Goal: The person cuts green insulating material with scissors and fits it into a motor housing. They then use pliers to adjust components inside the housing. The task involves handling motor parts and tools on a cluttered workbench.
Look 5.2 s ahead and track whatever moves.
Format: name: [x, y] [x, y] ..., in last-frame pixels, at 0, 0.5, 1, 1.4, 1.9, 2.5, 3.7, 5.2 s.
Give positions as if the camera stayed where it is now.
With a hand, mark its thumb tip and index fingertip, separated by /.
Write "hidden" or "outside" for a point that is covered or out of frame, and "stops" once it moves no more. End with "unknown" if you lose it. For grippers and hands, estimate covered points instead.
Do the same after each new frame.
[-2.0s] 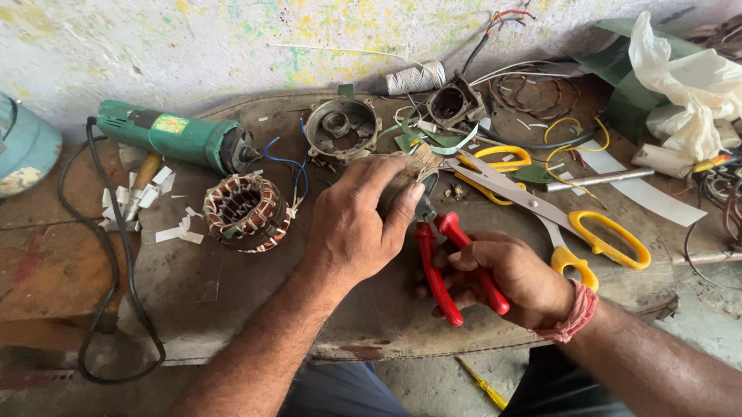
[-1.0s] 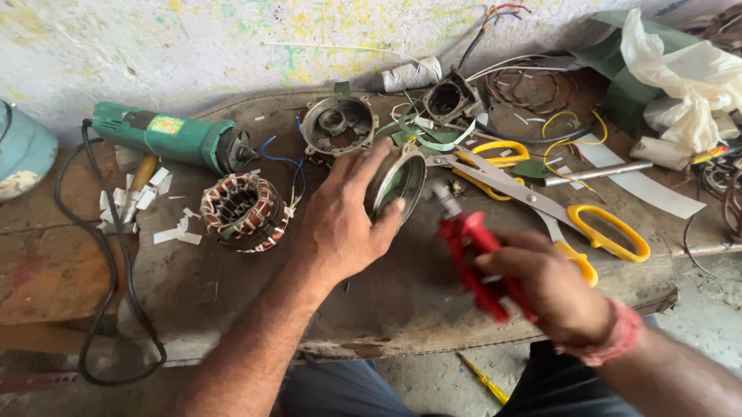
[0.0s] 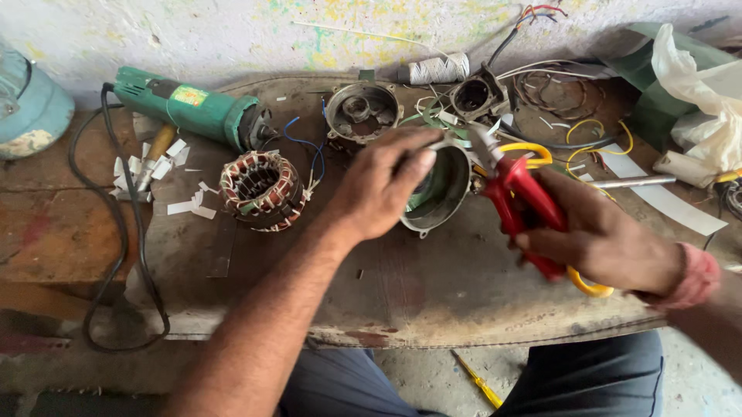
red-handled pliers: [514, 191] [471, 206] [469, 211] [470, 208] [483, 205] [475, 203] [472, 200] [639, 149]
round metal motor housing with green lining: [435, 185] [429, 176] [431, 180] [432, 178] [435, 180] [437, 180] [436, 182] [427, 162]
left hand: [429, 157]/[435, 135] [423, 131]/[432, 120] [433, 138]/[442, 128] [431, 138]/[440, 127] [430, 140]/[439, 130] [436, 140]/[443, 127] [442, 151]/[451, 135] [420, 142]/[412, 108]
right hand: [516, 239]/[503, 197] [486, 230]/[449, 198] [500, 226]/[472, 214] [488, 215]/[463, 206] [488, 224]/[459, 198] [484, 220]/[460, 207] [497, 217]/[471, 206] [650, 176]/[629, 159]

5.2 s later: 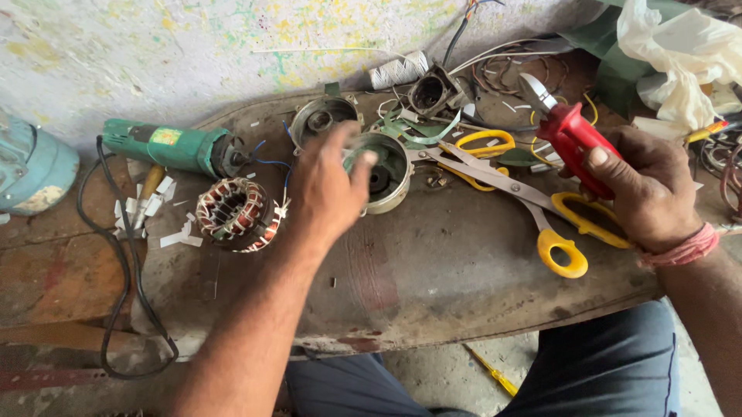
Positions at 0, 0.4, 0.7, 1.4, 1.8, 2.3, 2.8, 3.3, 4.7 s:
red-handled pliers: [570, 133] [539, 178] [460, 233] [474, 207] [521, 170] [518, 169] [517, 168] [478, 214] [419, 223]
round metal motor housing with green lining: [378, 173] [373, 173] [382, 202] [365, 210] [374, 211] [385, 209] [398, 207] [408, 194] [408, 185]
left hand: [369, 155]/[355, 124] [344, 150]/[335, 132] [392, 167]/[374, 161] [370, 169]/[370, 156] [377, 200]/[378, 175] [396, 177]/[394, 167] [420, 155]/[408, 174] [442, 143]/[428, 146] [434, 139]/[421, 137]
right hand: [592, 158]/[577, 142] [553, 206]/[552, 157] [490, 262]/[467, 225] [495, 231]/[483, 198] [402, 146]/[411, 171] [402, 154]/[431, 119] [551, 195]/[553, 170] [519, 247]/[515, 225] [459, 243]/[427, 215]

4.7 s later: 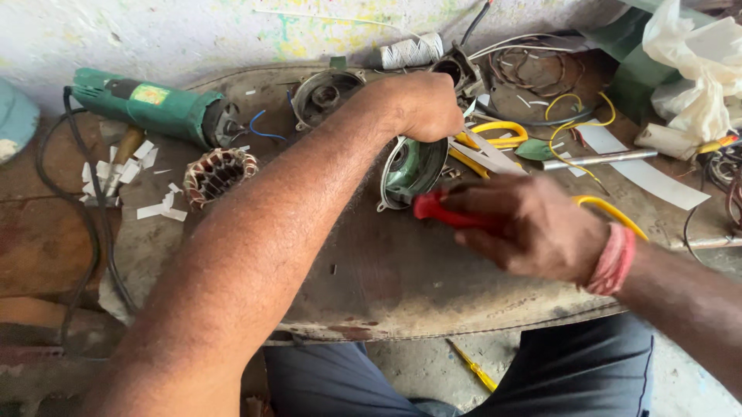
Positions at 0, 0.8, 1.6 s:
red-handled pliers: [441, 208] [440, 211] [582, 136]
round metal motor housing with green lining: [414, 168] [407, 170] [358, 178]
left hand: [447, 121]/[432, 118] [442, 125]/[424, 122] [359, 136]/[353, 125]
right hand: [475, 232]/[444, 200] [464, 238]/[431, 200] [632, 154]/[605, 146]

